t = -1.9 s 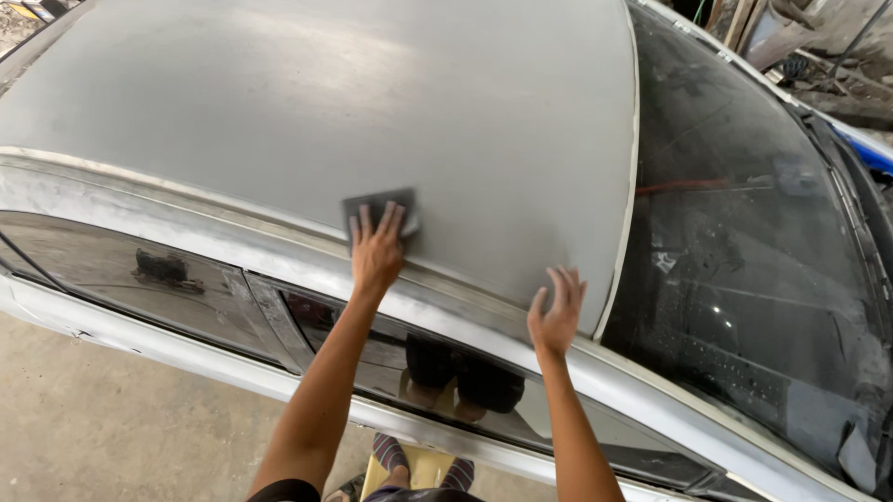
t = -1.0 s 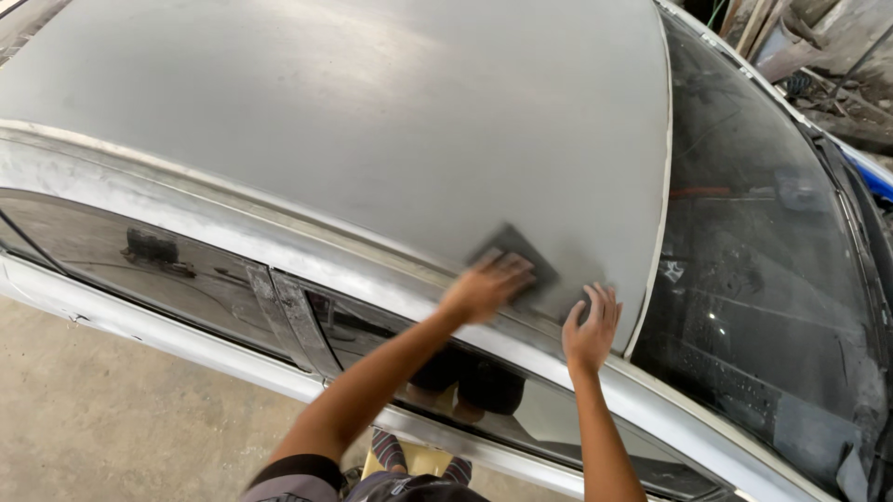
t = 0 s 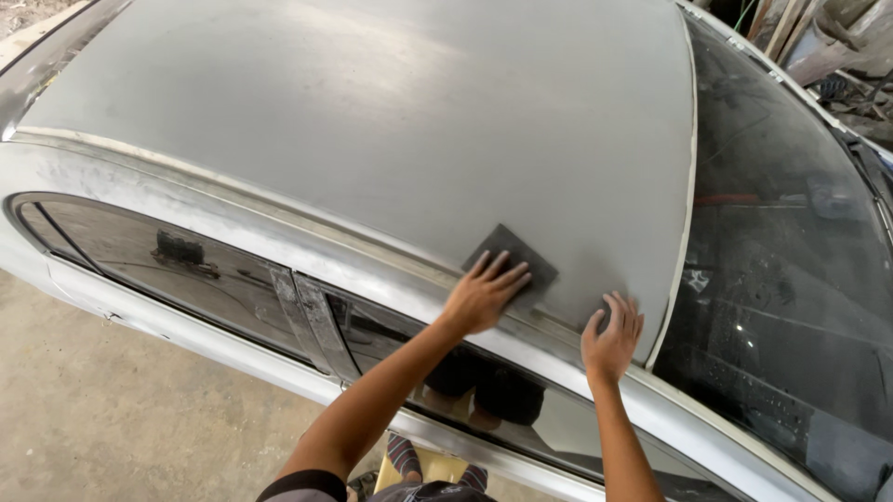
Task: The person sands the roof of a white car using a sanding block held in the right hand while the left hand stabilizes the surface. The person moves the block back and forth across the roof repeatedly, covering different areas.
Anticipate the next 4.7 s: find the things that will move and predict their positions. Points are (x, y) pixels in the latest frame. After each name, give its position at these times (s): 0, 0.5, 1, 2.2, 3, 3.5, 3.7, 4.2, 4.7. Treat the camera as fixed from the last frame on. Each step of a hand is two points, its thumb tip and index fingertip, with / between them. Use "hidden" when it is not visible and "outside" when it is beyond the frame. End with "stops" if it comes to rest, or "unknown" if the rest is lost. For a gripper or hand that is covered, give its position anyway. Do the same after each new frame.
dark gray sanding pad: (509, 269) (518, 253) (534, 242) (520, 244) (424, 173) (440, 194) (467, 207) (438, 199) (370, 151)
left hand: (484, 270)/(506, 241) (509, 277)/(528, 246) (524, 255)/(538, 225) (503, 274)/(534, 245) (458, 184)/(451, 152) (466, 209)/(469, 168) (485, 228)/(510, 190) (467, 226)/(481, 181) (451, 173)/(449, 131)
right hand: (599, 307)/(606, 292) (574, 291)/(589, 263) (584, 285)/(596, 259) (596, 297)/(602, 271) (594, 291)/(601, 265) (554, 285)/(547, 262) (584, 285)/(586, 260) (619, 276)/(639, 260) (619, 287)/(633, 262)

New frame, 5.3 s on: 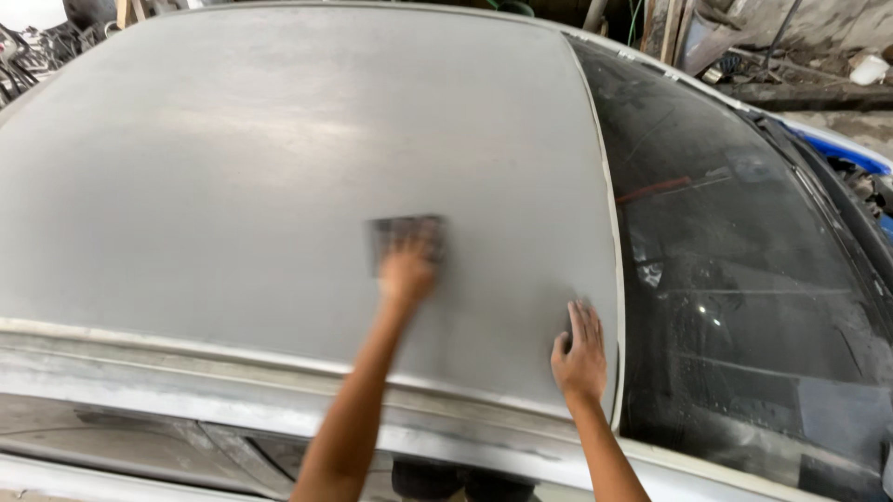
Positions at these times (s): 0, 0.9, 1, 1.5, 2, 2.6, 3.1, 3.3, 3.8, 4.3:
dark gray sanding pad: (407, 245) (316, 209) (388, 216) (415, 206) (383, 196) (507, 256) (535, 259) (543, 247) (570, 197) (542, 180)
left hand: (435, 253)/(435, 220) (377, 203)/(367, 165) (422, 232)/(419, 191) (453, 214)/(443, 184) (428, 202)/(421, 174) (499, 284)/(509, 251) (488, 284)/(500, 243) (447, 268)/(458, 242) (422, 259)/(414, 223) (419, 264)/(410, 227)
right hand: (566, 335)/(573, 303) (563, 331)/(573, 300) (565, 331)/(574, 301) (563, 335)/(576, 305) (565, 338)/(577, 306) (546, 326)/(582, 290) (546, 282)/(526, 248) (544, 271)/(525, 236) (522, 202)/(525, 180) (507, 186)/(517, 167)

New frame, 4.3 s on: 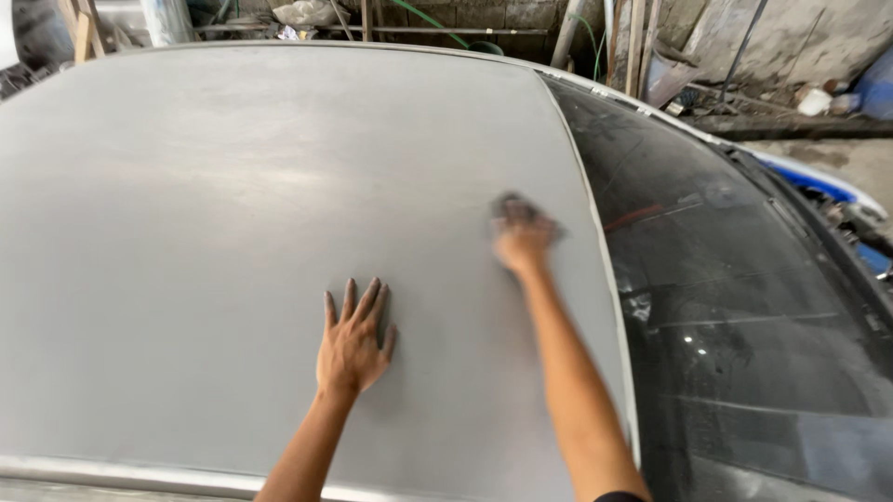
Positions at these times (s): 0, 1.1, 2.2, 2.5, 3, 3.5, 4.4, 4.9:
dark gray sanding pad: (523, 223) (502, 223) (514, 209) (551, 214) (578, 223) (559, 219) (567, 227) (574, 228)
right hand: (486, 231)/(496, 210) (474, 242)/(473, 217) (475, 212)/(484, 190) (503, 211)/(513, 191) (519, 203)/(542, 202) (508, 194)/(534, 187) (513, 212)/(531, 199) (528, 202)/(552, 200)

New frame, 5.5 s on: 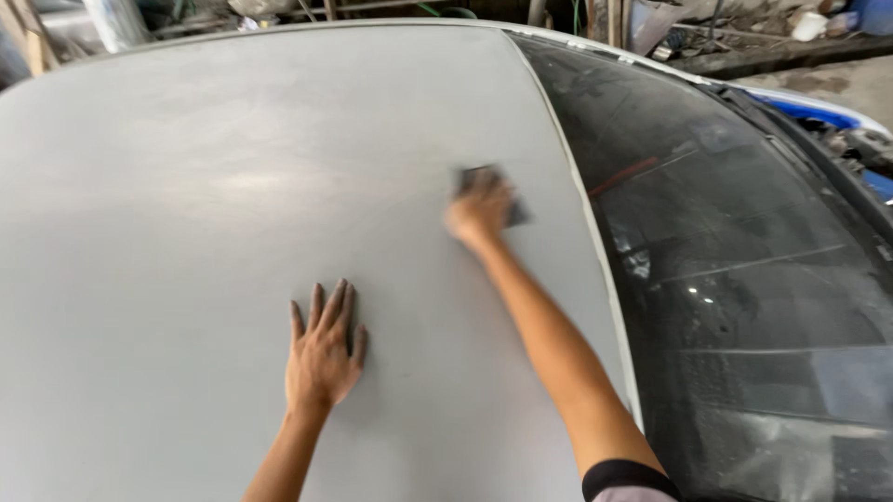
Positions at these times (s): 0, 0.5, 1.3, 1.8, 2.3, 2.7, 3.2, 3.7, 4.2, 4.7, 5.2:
dark gray sanding pad: (488, 197) (452, 212) (551, 228) (476, 273) (467, 274) (418, 318) (450, 257) (403, 304) (392, 341) (416, 311) (381, 260)
left hand: (358, 326)/(344, 284) (359, 327)/(345, 285) (358, 326)/(346, 286) (360, 326)/(347, 286) (362, 324)/(347, 284) (348, 332)/(341, 282) (341, 334)/(342, 275) (367, 326)/(372, 287) (412, 368)/(416, 314) (444, 334)/(451, 287) (402, 273)/(401, 242)
right hand: (457, 191)/(484, 173) (430, 211)/(449, 185) (495, 230)/(522, 211) (459, 266)/(484, 236) (457, 261)/(480, 233) (410, 308)/(417, 268) (426, 264)/(441, 230) (373, 338)/(366, 303) (466, 340)/(438, 310) (480, 312)/(469, 271) (478, 309)/(478, 272)

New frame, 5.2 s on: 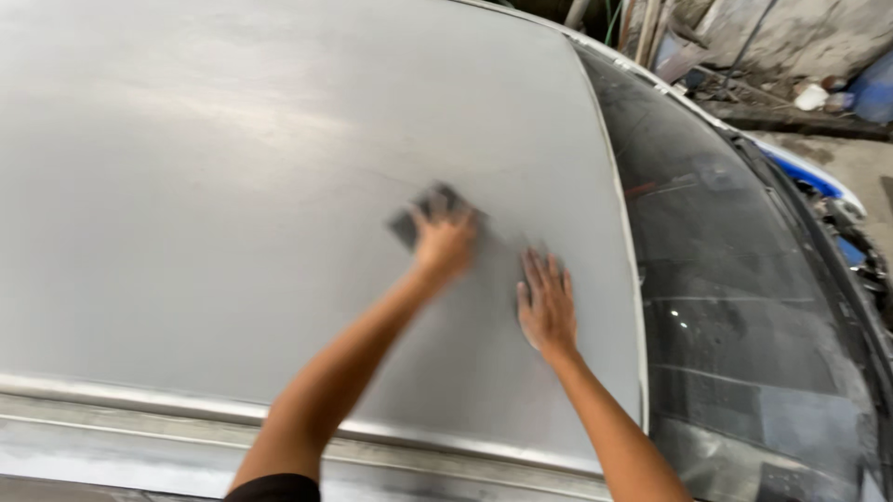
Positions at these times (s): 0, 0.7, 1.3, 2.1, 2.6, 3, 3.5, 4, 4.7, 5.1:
dark gray sanding pad: (437, 223) (456, 292) (465, 331) (306, 171) (305, 173) (364, 153) (394, 144) (379, 147) (436, 166) (345, 147)
left hand: (454, 239)/(457, 211) (481, 334)/(495, 294) (489, 375)/(510, 329) (383, 169)/(369, 139) (371, 160)/(354, 137) (421, 157)/(415, 133) (450, 146)/(438, 124) (432, 146)/(423, 125) (443, 159)/(432, 140) (404, 143)/(398, 117)

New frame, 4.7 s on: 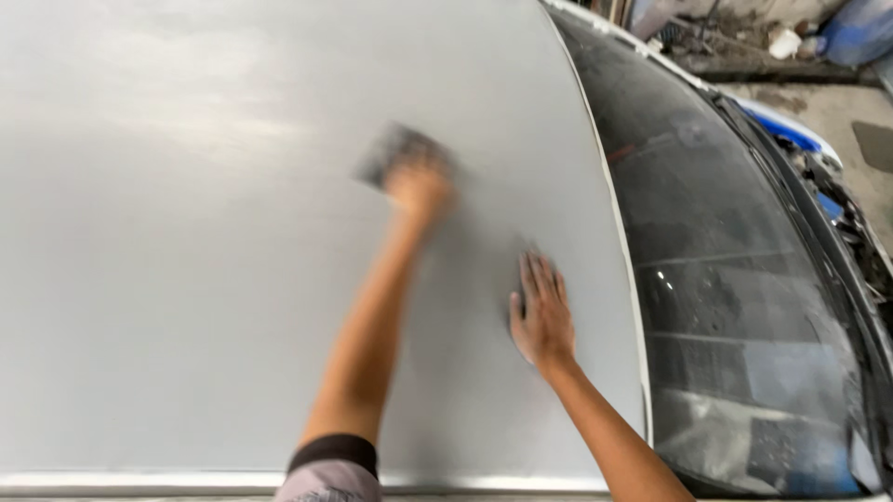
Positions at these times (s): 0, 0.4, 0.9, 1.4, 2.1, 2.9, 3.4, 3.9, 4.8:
dark gray sanding pad: (406, 163) (302, 152) (213, 174) (83, 254) (309, 340) (305, 267) (317, 315) (363, 320) (336, 357)
left hand: (414, 156)/(400, 134) (368, 142)/(358, 111) (291, 153)/(272, 121) (156, 210)/(130, 180) (358, 359)/(343, 310) (335, 295)/(339, 258) (339, 325)/(327, 278) (352, 322)/(347, 312) (257, 375)/(237, 333)
right hand: (516, 294)/(526, 256) (516, 291)/(528, 253) (517, 291)/(529, 254) (515, 290)/(524, 253) (529, 281)/(538, 246) (521, 279)/(529, 243) (511, 273)/(521, 237) (397, 367)/(360, 314) (340, 389)/(313, 347)

